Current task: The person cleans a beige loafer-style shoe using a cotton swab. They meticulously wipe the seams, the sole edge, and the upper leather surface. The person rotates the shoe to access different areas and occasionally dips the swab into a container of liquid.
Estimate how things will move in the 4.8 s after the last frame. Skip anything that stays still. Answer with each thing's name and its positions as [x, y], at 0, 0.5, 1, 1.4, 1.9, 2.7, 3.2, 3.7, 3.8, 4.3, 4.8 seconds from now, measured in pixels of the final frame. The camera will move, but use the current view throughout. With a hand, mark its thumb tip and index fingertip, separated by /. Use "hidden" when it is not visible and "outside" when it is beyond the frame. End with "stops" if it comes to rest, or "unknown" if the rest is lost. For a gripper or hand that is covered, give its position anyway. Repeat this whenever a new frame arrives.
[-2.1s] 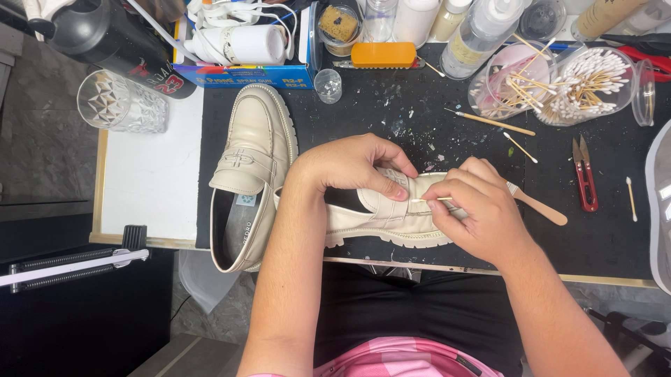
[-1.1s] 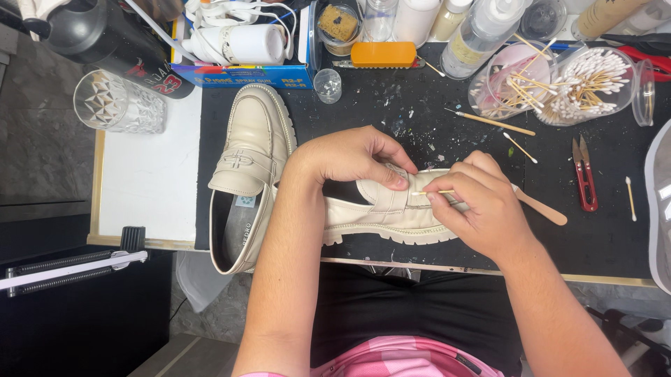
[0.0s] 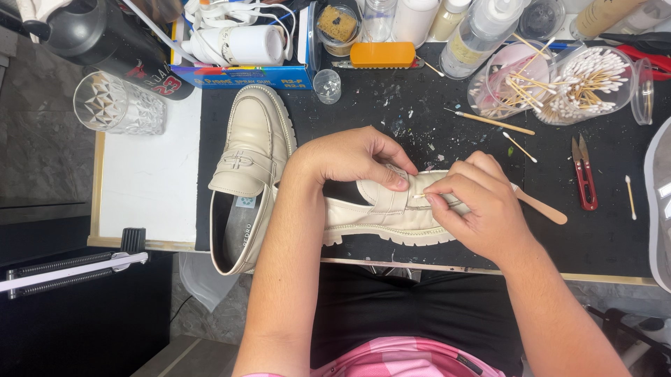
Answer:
wooden cotton swab: [439, 195] [437, 198] [433, 203] [438, 204] [435, 206] [438, 197] [437, 199] [443, 185] [455, 184] [443, 176] [483, 175]
right hand: [432, 203]/[433, 198] [430, 205]/[431, 199] [428, 210]/[431, 204] [427, 209]/[430, 203] [425, 211]/[429, 204] [429, 204]/[434, 200] [428, 205]/[433, 201] [434, 190]/[446, 187] [429, 193]/[453, 186] [421, 189]/[441, 181] [478, 169]/[474, 185]

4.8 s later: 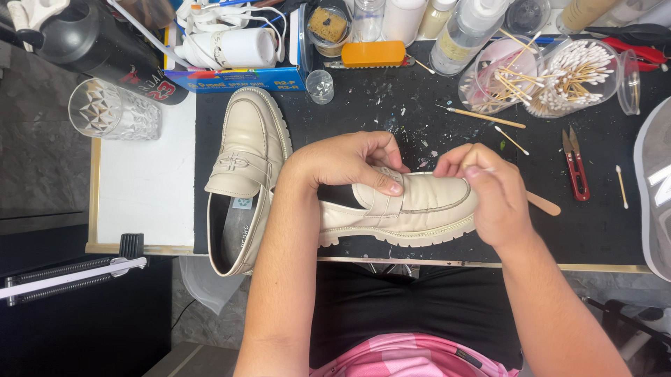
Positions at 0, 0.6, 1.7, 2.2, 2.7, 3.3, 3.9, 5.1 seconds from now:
wooden cotton swab: [475, 173] [550, 3] [438, 189] [435, 194] [433, 199] [432, 197] [432, 204] [425, 215]
left hand: [398, 191]/[398, 172] [397, 198]/[411, 184] stops
right hand: [469, 166]/[467, 183] outside [434, 192]/[437, 189] [427, 199]/[430, 193] [427, 202]/[429, 196] [424, 204]/[426, 197] [426, 208]/[427, 200] [420, 217]/[420, 209]

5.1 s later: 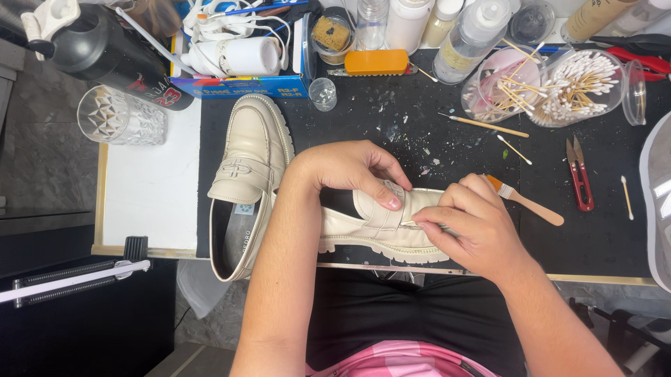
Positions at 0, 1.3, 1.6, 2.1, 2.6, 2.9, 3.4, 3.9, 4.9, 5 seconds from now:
wooden cotton swab: [428, 224] [450, 216] [449, 220] [448, 223] [444, 225] [441, 226] [438, 228] [441, 228] [479, 196] [479, 198]
left hand: [396, 207]/[409, 192] [397, 207]/[409, 192] [397, 207]/[409, 192] [396, 207]/[408, 192] [395, 208]/[407, 192] [396, 208]/[407, 192] [396, 207]/[407, 192] [394, 208]/[406, 192] [428, 254]/[421, 205] [429, 252]/[422, 211]
right hand: [423, 226]/[422, 219] [441, 220]/[446, 214] [442, 223]/[450, 219] [442, 225]/[448, 220] [448, 231]/[450, 224] [444, 233]/[444, 225] [440, 233]/[442, 227] [438, 227]/[440, 224] [474, 195]/[476, 193] [475, 197]/[475, 194]

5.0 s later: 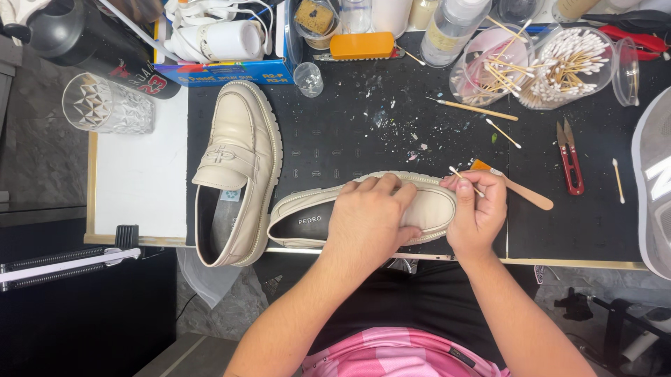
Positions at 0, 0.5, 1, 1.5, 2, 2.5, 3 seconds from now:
wooden cotton swab: [468, 182] [469, 184] [437, 220] [439, 218] [439, 217] [476, 190] [471, 185]
left hand: [416, 237]/[408, 195] [414, 211]/[403, 197] [404, 198]/[398, 199] [401, 196]/[398, 195] [403, 195]/[400, 193] [418, 236]/[405, 200] [415, 198]/[400, 193]
right hand: [463, 181]/[464, 179] [466, 183]/[466, 182] [436, 217]/[440, 216] [431, 220]/[433, 217] [429, 218]/[434, 217] [474, 191]/[478, 187] [467, 186]/[470, 182]

